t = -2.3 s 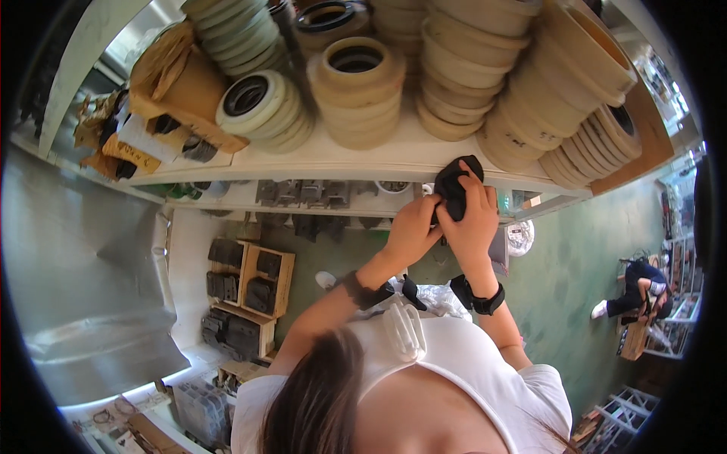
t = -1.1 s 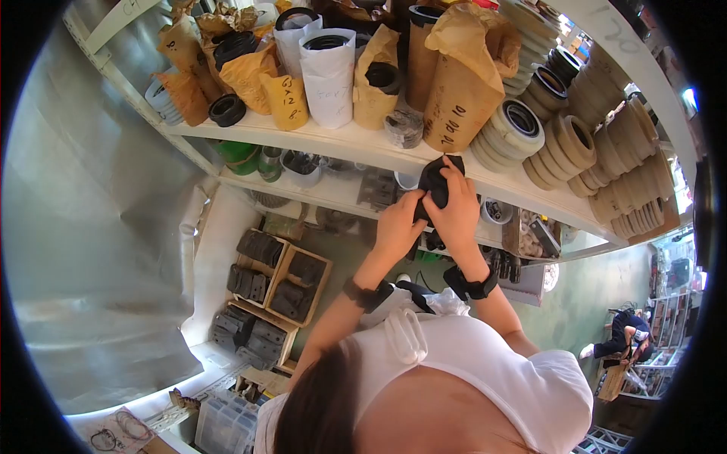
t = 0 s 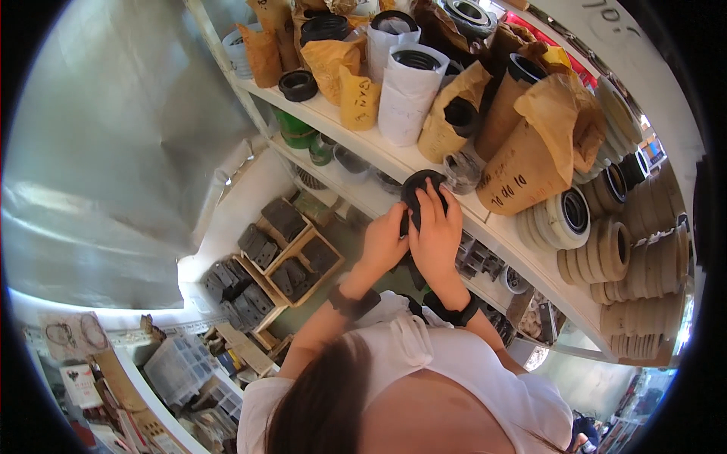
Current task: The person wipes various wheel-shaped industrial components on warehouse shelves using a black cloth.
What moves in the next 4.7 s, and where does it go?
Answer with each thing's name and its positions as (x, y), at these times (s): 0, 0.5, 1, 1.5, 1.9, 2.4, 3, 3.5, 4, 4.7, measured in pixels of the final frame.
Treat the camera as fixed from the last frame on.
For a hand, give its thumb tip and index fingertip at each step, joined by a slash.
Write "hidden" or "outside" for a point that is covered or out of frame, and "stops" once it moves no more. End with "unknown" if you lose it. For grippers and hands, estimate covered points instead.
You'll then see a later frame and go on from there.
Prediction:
black cloth: (419, 193) (357, 145) (410, 187) (321, 124) (340, 136) (343, 138) (315, 179) (370, 227) (363, 218) (384, 224)
left hand: (413, 227)/(408, 207) (349, 188)/(346, 163) (408, 228)/(398, 188) (334, 153)/(310, 130) (346, 164)/(333, 143) (350, 172)/(337, 147) (311, 206)/(310, 191) (340, 228)/(356, 220) (317, 202)/(321, 190) (348, 241)/(352, 210)
right hand: (417, 218)/(425, 193) (354, 170)/(357, 143) (409, 205)/(418, 184) (320, 146)/(320, 119) (336, 154)/(339, 131) (338, 156)/(340, 133) (311, 194)/(313, 178) (365, 241)/(387, 222) (403, 239)/(411, 232) (404, 242)/(413, 228)

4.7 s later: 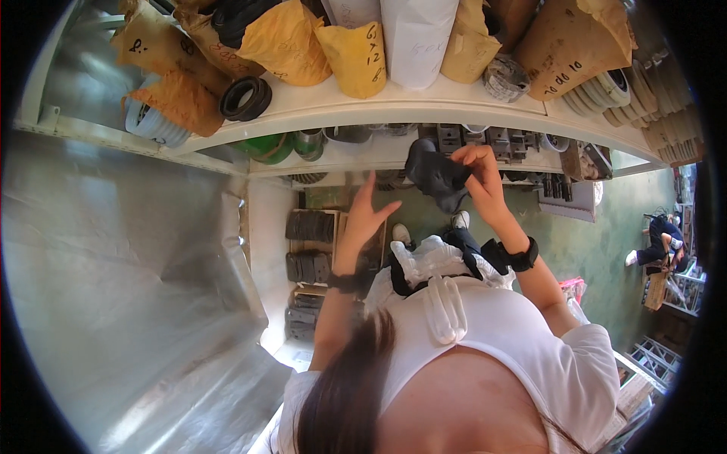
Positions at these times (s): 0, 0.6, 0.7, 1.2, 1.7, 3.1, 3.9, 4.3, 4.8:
black cloth: (436, 175) (417, 190) (399, 201) (400, 204) (421, 168) (406, 172) (415, 166) (412, 171) (410, 173)
white plastic tub of black parts: (348, 136) (348, 136) (348, 136) (348, 136) (348, 136) (348, 136) (344, 129) (343, 130) (333, 135)
left hand: (398, 209)/(377, 178) (385, 194)/(378, 183) (377, 196)/(371, 184) (376, 202)/(383, 193) (427, 192)/(413, 170) (409, 196)/(399, 184) (390, 141)/(344, 131) (391, 144)/(341, 129) (381, 137)/(342, 135)
right hand: (464, 178)/(468, 161) (463, 204)/(452, 180) (450, 220)/(436, 201) (414, 222)/(417, 179) (420, 184)/(439, 161) (410, 192)/(406, 174) (420, 183)/(416, 166) (422, 185)/(415, 168) (423, 189)/(412, 172)

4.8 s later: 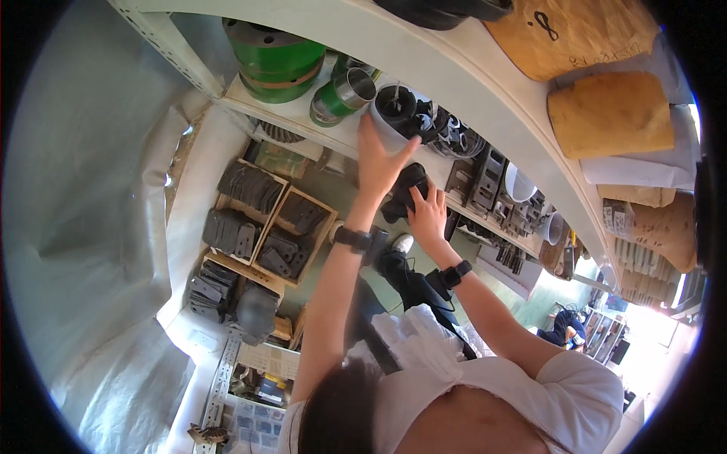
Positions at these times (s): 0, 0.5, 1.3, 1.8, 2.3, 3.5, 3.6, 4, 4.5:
black cloth: (407, 188) (402, 183) (395, 190) (375, 166) (379, 115) (389, 174) (407, 186) stops
white plastic tub of black parts: (396, 117) (396, 118) (376, 169) (315, 266) (306, 276) (324, 276) (329, 273) (376, 204) (391, 138)
left hand: (416, 143)/(370, 112) (388, 136)/(359, 107) (354, 194)/(335, 158) (312, 295)/(286, 265) (310, 308)/(281, 280) (313, 306)/(295, 272) (313, 300)/(295, 263) (332, 230)/(327, 180) (363, 149)/(345, 116)
right hand: (411, 212)/(412, 190) (404, 209)/(405, 187) (401, 207)/(399, 185) (384, 174)/(389, 150) (390, 86)/(396, 70) (397, 172)/(402, 150) (412, 185)/(415, 164) (414, 198)/(418, 180) (406, 199)/(413, 181)

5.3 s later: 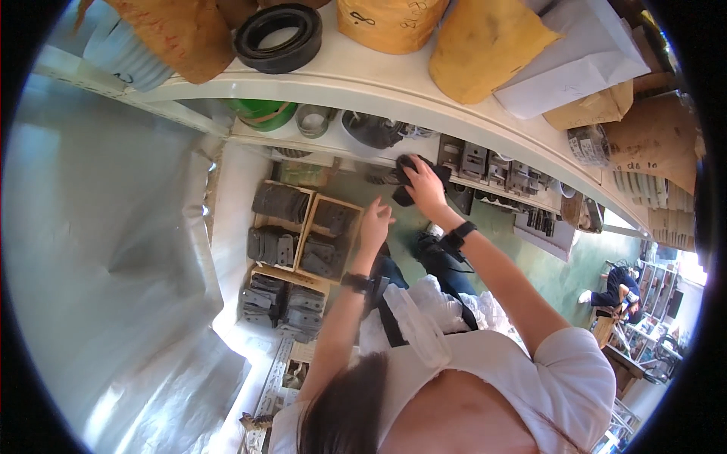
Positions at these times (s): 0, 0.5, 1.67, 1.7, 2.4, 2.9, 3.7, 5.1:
black cloth: (412, 178) (436, 203) (594, 231) (596, 226) (599, 210) (593, 204) (603, 222) (527, 207)
left hand: (390, 210)/(380, 200) (416, 226)/(416, 202) (554, 258)/(546, 249) (558, 255)/(551, 246) (568, 232)/(562, 224) (558, 240)/(553, 231) (571, 250)/(565, 249) (531, 214)/(538, 197)
right hand: (408, 190)/(404, 168) (446, 214)/(448, 192) (601, 228)/(613, 221) (605, 225)/(619, 218) (589, 188)/(593, 182) (578, 200)/(581, 195) (613, 228)/(621, 217) (530, 231)/(529, 226)

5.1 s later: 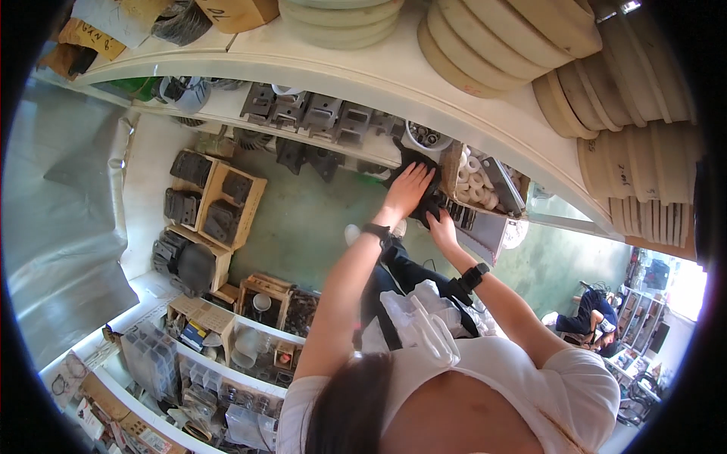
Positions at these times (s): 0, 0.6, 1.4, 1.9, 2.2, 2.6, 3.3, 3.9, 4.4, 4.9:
black cloth: (419, 182) (393, 177) (423, 170) (416, 193) (422, 173) (426, 167) (427, 171) (390, 191) (381, 214) (379, 186)
left hand: (421, 189)/(431, 169) (397, 176)/(397, 155) (427, 168)/(432, 148) (422, 186)/(423, 161) (429, 170)/(428, 150) (435, 147)/(432, 137) (434, 159)/(441, 136) (412, 192)/(410, 170) (372, 202)/(364, 187) (374, 167)/(357, 146)
right hand: (425, 214)/(430, 209) (412, 211)/(414, 213) (433, 199)/(430, 208) (436, 220)/(433, 223) (440, 202)/(437, 203) (429, 198)/(426, 201) (438, 206)/(430, 209) (411, 242)/(414, 247) (407, 250)/(413, 249) (402, 219)/(408, 219)

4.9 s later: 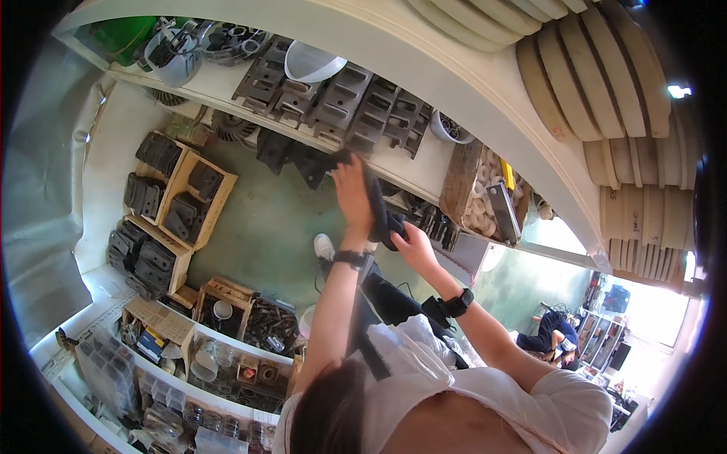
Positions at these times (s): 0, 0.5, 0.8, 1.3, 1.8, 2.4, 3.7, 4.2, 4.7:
black cloth: (370, 199) (300, 166) (338, 189) (389, 210) (366, 257) (390, 353) (419, 448) (392, 442) outside
left hand: (367, 178)/(353, 153) (301, 153)/(293, 125) (350, 174)/(344, 150) (424, 213)/(431, 192) (361, 258)/(355, 230) (386, 401)/(356, 381) outside (390, 436)/(368, 436) outside
right hand: (392, 236)/(397, 236) (325, 216)/(336, 215) (371, 241)/(376, 241) (423, 266)/(433, 263) (392, 271)/(394, 259) (396, 311)/(383, 295) (420, 452)/(414, 447) (418, 448)/(406, 450) outside

